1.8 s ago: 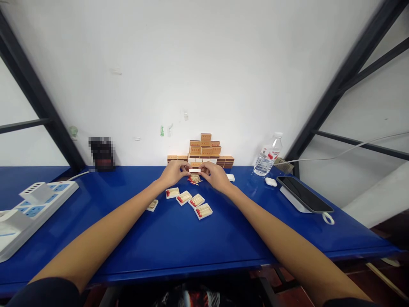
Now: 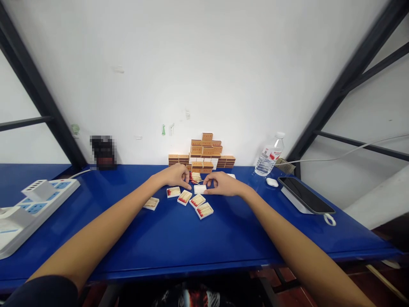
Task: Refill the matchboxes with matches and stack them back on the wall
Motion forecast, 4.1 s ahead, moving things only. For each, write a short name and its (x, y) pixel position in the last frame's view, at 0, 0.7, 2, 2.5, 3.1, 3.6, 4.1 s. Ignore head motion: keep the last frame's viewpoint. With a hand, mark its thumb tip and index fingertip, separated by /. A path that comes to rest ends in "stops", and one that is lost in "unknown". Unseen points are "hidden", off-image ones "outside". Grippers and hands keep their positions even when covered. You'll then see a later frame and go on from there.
white matchbox tray: (200, 189) (196, 182) (232, 175) stops
white matchbox tray: (197, 201) (197, 201) (197, 201) (200, 181) (196, 172) (196, 170) (198, 165)
left hand: (191, 190)/(187, 185) (189, 187)/(186, 184) (185, 206)/(189, 192) (196, 187)/(193, 180) (192, 174)/(191, 167) (191, 174)/(192, 171) (193, 169)/(193, 167)
right hand: (204, 194)/(205, 188) (200, 186)/(201, 184) (207, 201)/(198, 191) (203, 187)/(201, 180) (200, 175)/(197, 167) (201, 173)/(199, 169) (204, 168)/(202, 165)

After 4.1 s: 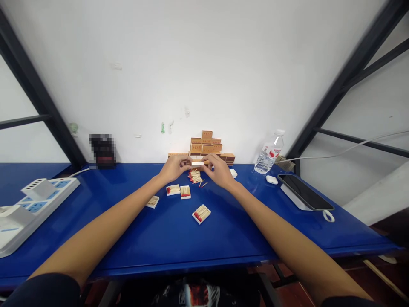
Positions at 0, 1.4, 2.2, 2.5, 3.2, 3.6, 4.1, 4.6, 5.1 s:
white matchbox tray: (197, 164) (195, 181) (228, 182) (234, 181) stops
white matchbox tray: (201, 214) (201, 214) (201, 214) (201, 213) (197, 172) (197, 172) (195, 173) (195, 170) (199, 168)
left hand: (193, 168)/(193, 165) (190, 171)/(192, 171) (193, 180)/(190, 181) (191, 182)/(192, 184) (196, 171)/(194, 171) (191, 172)/(193, 170) (190, 172)/(191, 170) (191, 173)/(192, 171) (193, 170)/(194, 165)
right hand: (204, 166)/(201, 164) (198, 187)/(194, 181) (227, 192)/(222, 183) (211, 224)/(199, 209) (200, 178)/(200, 170) (199, 177)/(199, 167) (201, 173)/(199, 169) (201, 172)/(200, 170) (204, 168)/(204, 165)

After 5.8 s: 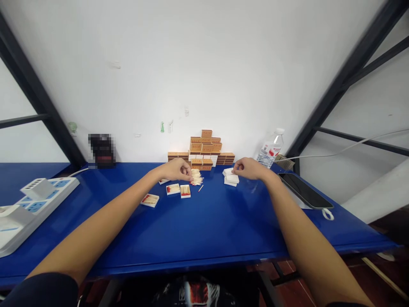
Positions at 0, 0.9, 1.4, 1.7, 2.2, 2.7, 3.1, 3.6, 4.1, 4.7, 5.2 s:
left hand: (193, 182)/(191, 181) (188, 172)/(193, 173) (186, 177)/(185, 176) (186, 176)/(186, 178) (190, 171)/(189, 171) (187, 177)/(186, 176) (186, 176)/(185, 178) (191, 171)/(191, 172) (186, 177)/(186, 176) (191, 170)/(191, 172) (189, 176)/(187, 176)
right hand: (232, 173)/(236, 174) (193, 183)/(194, 184) (201, 176)/(202, 178) (201, 176)/(202, 177) (201, 176)/(202, 177) (203, 176)/(203, 177) (203, 176)/(204, 177) (203, 176)/(204, 177) (202, 178)/(204, 179) (203, 176)/(204, 178) (201, 183)/(204, 180)

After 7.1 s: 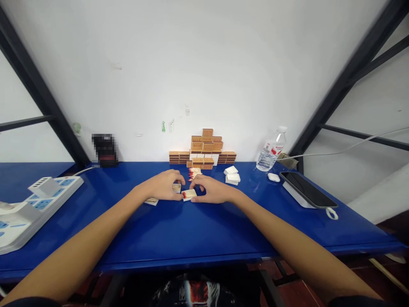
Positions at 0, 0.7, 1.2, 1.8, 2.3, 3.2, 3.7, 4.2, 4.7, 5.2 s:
white matchbox tray: (189, 194) (196, 179) (197, 177) (198, 175) (199, 172) (232, 170) stops
white matchbox tray: (176, 188) (176, 188) (176, 188) (176, 188) (176, 188) (176, 188) (180, 186) (194, 186) (198, 179) (196, 177)
left hand: (181, 197)/(185, 187) (193, 181)/(188, 185) (192, 179)/(190, 181) (196, 188)/(188, 186) (195, 186)/(188, 186) (176, 181)/(170, 180) (180, 192)/(176, 189) (193, 190)/(191, 187) (193, 188)/(184, 180) (195, 185)/(189, 180)
right hand: (193, 202)/(192, 193) (200, 176)/(200, 179) (200, 173)/(202, 178) (201, 170)/(204, 178) (201, 165)/(206, 176) (234, 167)/(234, 169) (211, 174)/(210, 171) (200, 190)/(198, 188) (205, 182)/(203, 180) (200, 176)/(201, 176)

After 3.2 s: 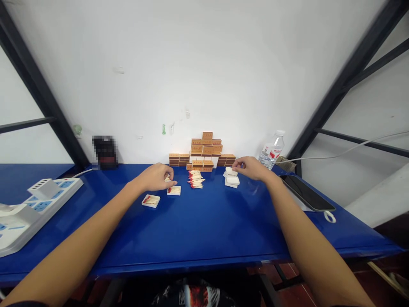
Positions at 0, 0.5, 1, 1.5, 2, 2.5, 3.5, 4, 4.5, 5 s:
white matchbox tray: (232, 182) (232, 182) (232, 182) (232, 182) (232, 182) (232, 182) (232, 182) (232, 182) (232, 182) (229, 191)
white matchbox tray: (174, 190) (180, 188) (193, 187) (198, 181) (196, 179) (196, 177) (196, 173) (231, 170) (226, 172) hidden
left hand: (176, 183)/(170, 181) (180, 194)/(176, 190) (192, 192)/(191, 188) (193, 190)/(184, 181) (195, 187)/(189, 181) (195, 186)/(189, 182) (196, 187)/(189, 180) (196, 190)/(187, 185) (190, 191)/(184, 186) (188, 188)/(185, 187)
right hand: (233, 169)/(234, 170) (211, 176)/(210, 172) (200, 192)/(198, 189) (205, 184)/(203, 182) (200, 177)/(201, 178) (199, 173)/(199, 176) (197, 176)/(197, 177) (235, 170)/(239, 172) (223, 171)/(233, 175) (223, 186)/(227, 183)

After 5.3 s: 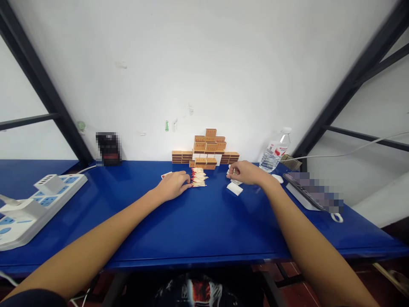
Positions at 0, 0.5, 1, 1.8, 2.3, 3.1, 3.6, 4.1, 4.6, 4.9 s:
white matchbox tray: (165, 176) (165, 176) (167, 176) (169, 176) (190, 179) (196, 177) (199, 177) (199, 173) (199, 170) (209, 160)
left hand: (191, 184)/(188, 185) (192, 182)/(190, 184) (194, 190)/(189, 184) (167, 182)/(169, 174) (188, 184)/(189, 178) (197, 185)/(197, 172) (198, 186)/(199, 164) stops
right hand: (228, 177)/(232, 177) (223, 181)/(229, 181) (230, 188)/(231, 183) (198, 186)/(197, 187) (198, 176)/(196, 172) (201, 180)/(197, 177) (204, 179)/(203, 177) (203, 173)/(202, 173) (204, 168)/(203, 170) (215, 159)/(214, 160)

